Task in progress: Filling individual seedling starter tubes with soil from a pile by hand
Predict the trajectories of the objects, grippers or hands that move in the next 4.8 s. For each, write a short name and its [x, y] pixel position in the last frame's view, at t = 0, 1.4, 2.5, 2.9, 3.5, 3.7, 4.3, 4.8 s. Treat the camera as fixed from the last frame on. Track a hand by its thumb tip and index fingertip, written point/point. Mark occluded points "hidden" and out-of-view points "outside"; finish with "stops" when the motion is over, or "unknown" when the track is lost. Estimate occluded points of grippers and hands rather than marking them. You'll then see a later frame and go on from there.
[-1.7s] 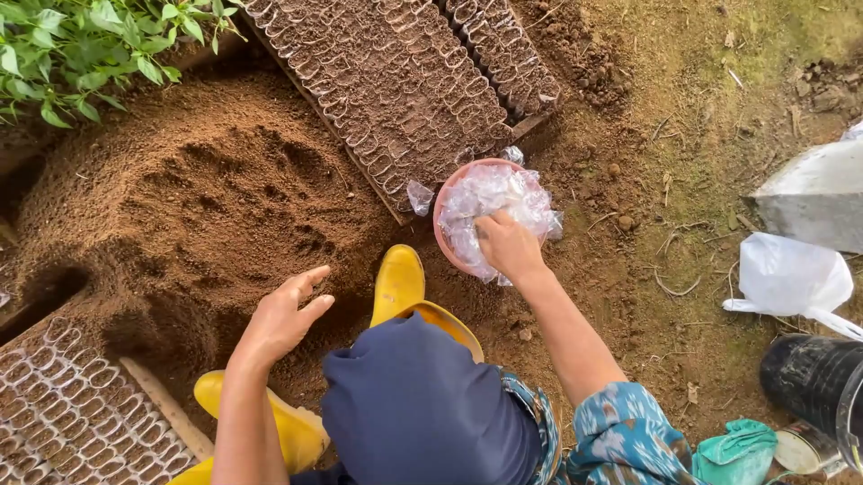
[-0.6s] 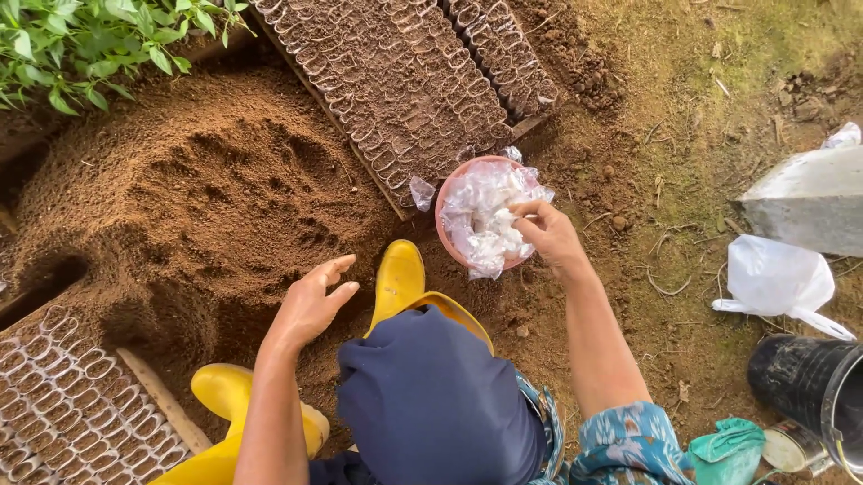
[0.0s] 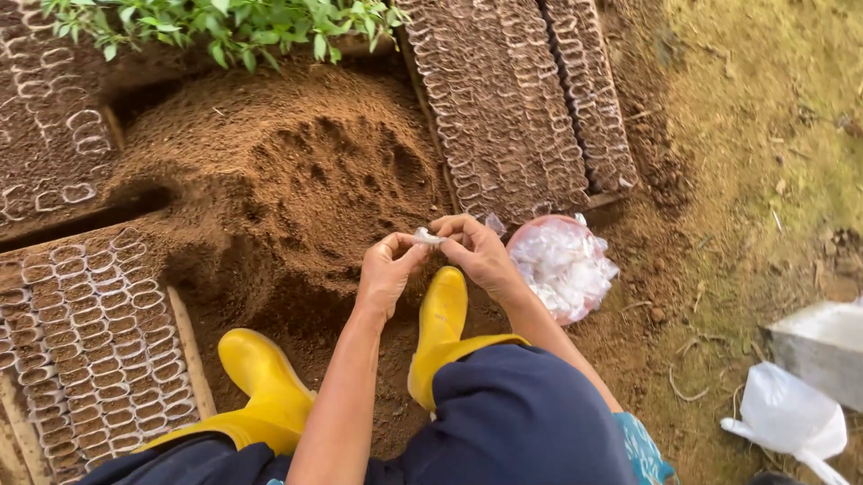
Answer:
small clear plastic seedling tube: [427, 238] [398, 243] [392, 237] [381, 241] [399, 231] [397, 235] [398, 228] [399, 236]
left hand: [426, 246]/[426, 244] [392, 259]/[394, 257] [388, 247]/[387, 245] [385, 253]/[384, 252] [398, 239]/[393, 238] [389, 237]/[386, 240] [393, 240]/[396, 248] [393, 244]/[395, 254]
right hand: [443, 243]/[442, 236] [401, 241]/[389, 216] [417, 220]/[413, 224] [396, 254]/[379, 245] [402, 234]/[403, 236] [393, 246]/[391, 238] [404, 241]/[405, 240] [413, 251]/[399, 242]

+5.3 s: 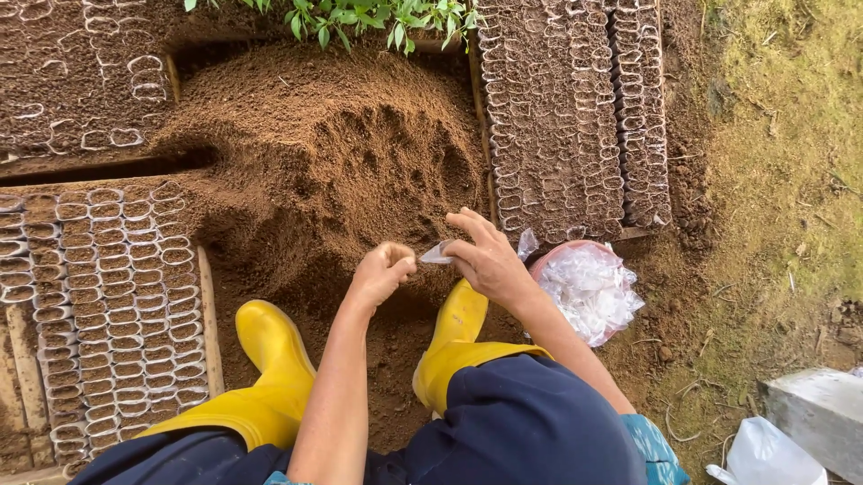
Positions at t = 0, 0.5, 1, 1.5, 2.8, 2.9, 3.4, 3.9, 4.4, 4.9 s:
small clear plastic seedling tube: [436, 253] [428, 270] [393, 250] [360, 232] [403, 201] [402, 203] [400, 212] [399, 211] [397, 215] [394, 218]
left hand: [417, 262]/[413, 257] [426, 280]/[422, 271] [436, 287]/[426, 291] [375, 247]/[368, 247] [405, 219]/[405, 217] [404, 222]/[404, 219] [395, 221]/[394, 223] [398, 224]/[398, 226] [393, 226]/[395, 231] [390, 230]/[390, 233]
right hand: [449, 259]/[445, 255] [441, 264]/[439, 267] [440, 270]/[438, 276] [406, 208]/[379, 202] [412, 182]/[410, 187] [401, 184]/[405, 186] [425, 191]/[412, 162] [430, 231]/[428, 220] [386, 193]/[394, 192] [408, 232]/[405, 196]

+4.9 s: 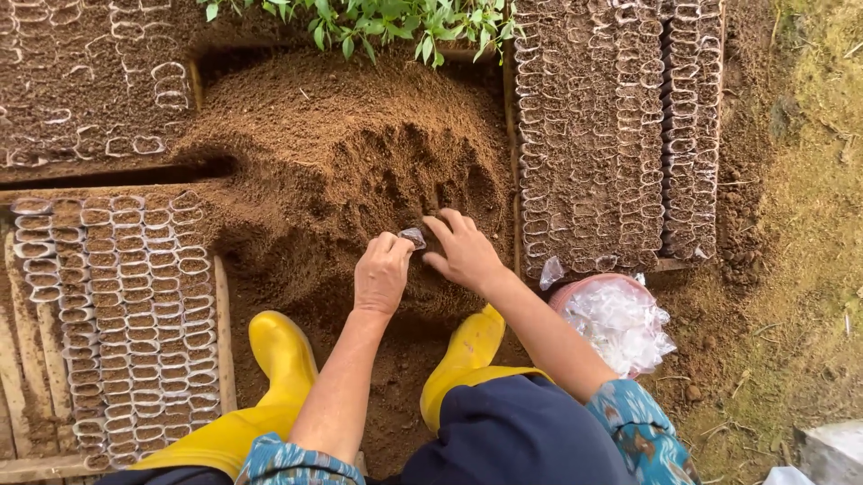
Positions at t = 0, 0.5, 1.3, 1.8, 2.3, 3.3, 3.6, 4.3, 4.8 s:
small clear plastic seedling tube: [413, 238] [410, 237] [421, 244] [422, 307] [392, 330] [374, 252] [374, 246] [399, 279] [381, 286]
left hand: [408, 250]/[408, 253] [405, 253]/[406, 255] [421, 252]/[407, 233] [462, 322]/[450, 274] [417, 364]/[416, 330] [401, 267]/[393, 232] [403, 261]/[396, 226] [417, 307]/[408, 257] [402, 316]/[397, 268]
right hand: [426, 256]/[425, 218] [442, 242]/[434, 229] [441, 240]/[430, 239] [488, 322]/[414, 319] [434, 335]/[400, 330] [426, 269]/[420, 231] [437, 267]/[428, 258] [421, 200]/[411, 227] [411, 309]/[367, 307]

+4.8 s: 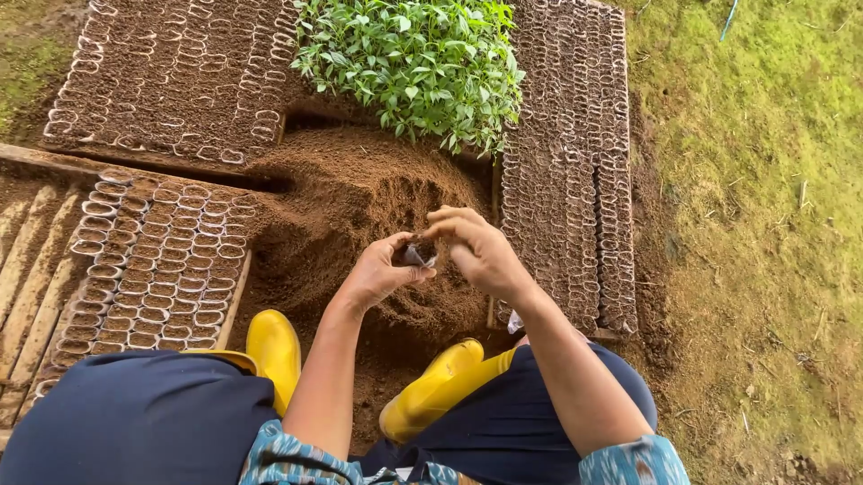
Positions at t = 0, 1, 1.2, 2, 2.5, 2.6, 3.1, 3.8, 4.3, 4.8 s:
small clear plastic seedling tube: [418, 255] [426, 244] [425, 248] [414, 254] [424, 261] [421, 260] [412, 243] [402, 243] [418, 260] [417, 256]
left hand: [432, 275]/[429, 247] [414, 243]/[427, 235] [413, 241]/[427, 235] [410, 247]/[417, 236] [430, 264]/[439, 250] [431, 264]/[438, 251] [424, 261]/[424, 226] [418, 259]/[416, 228] [431, 282]/[431, 253] [431, 275]/[437, 242]
right hand: [454, 245]/[427, 239] [437, 249]/[430, 246] [449, 250]/[433, 249] [460, 267]/[413, 244] [468, 264]/[420, 246] [466, 266]/[416, 246] [469, 243]/[438, 228] [416, 290]/[416, 289] [467, 206]/[457, 208] [465, 255]/[419, 231]

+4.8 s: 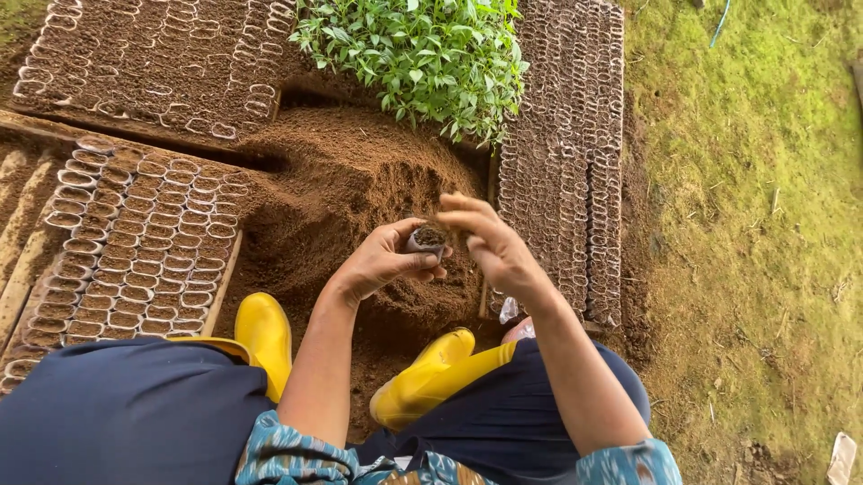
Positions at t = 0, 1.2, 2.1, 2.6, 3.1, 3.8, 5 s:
small clear plastic seedling tube: [426, 242] [424, 242] [425, 237] [436, 262] [415, 246] [406, 232] [424, 244]
left hand: [441, 262]/[446, 229] [444, 257]/[445, 237] [440, 246]/[439, 231] [430, 265]/[441, 250] [422, 244]/[429, 243] [419, 243]/[419, 220] [440, 264]/[446, 239]
right hand: [476, 243]/[433, 216] [461, 253]/[441, 246] [445, 255]/[429, 237] [459, 247]/[450, 239] [458, 258]/[417, 226] [396, 299]/[394, 274] [468, 257]/[419, 226]

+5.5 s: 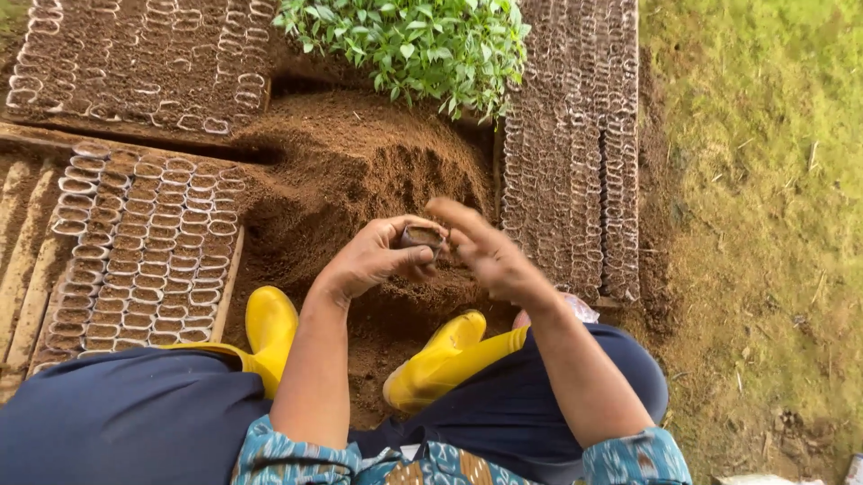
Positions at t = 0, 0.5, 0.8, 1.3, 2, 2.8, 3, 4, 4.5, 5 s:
small clear plastic seedling tube: [421, 238] [412, 247] [408, 231] [394, 225] [404, 236] [400, 239] [419, 239] [435, 212] [428, 238] [413, 234]
left hand: [436, 255]/[445, 231] [432, 256]/[437, 250] [426, 248]/[428, 217] [402, 242]/[408, 214] [422, 251]/[423, 232] [425, 246]/[426, 245] [430, 248]/[436, 241] [435, 225]/[426, 186] [432, 242]/[437, 226] [441, 241]/[440, 230]
right hand: [472, 252]/[429, 201] [455, 266]/[405, 234] [472, 226]/[432, 209] [450, 252]/[426, 241] [432, 209]/[424, 205] [456, 248]/[400, 218] [472, 246]/[414, 207] [442, 234]/[449, 181] [464, 248]/[417, 214] [469, 254]/[411, 221]

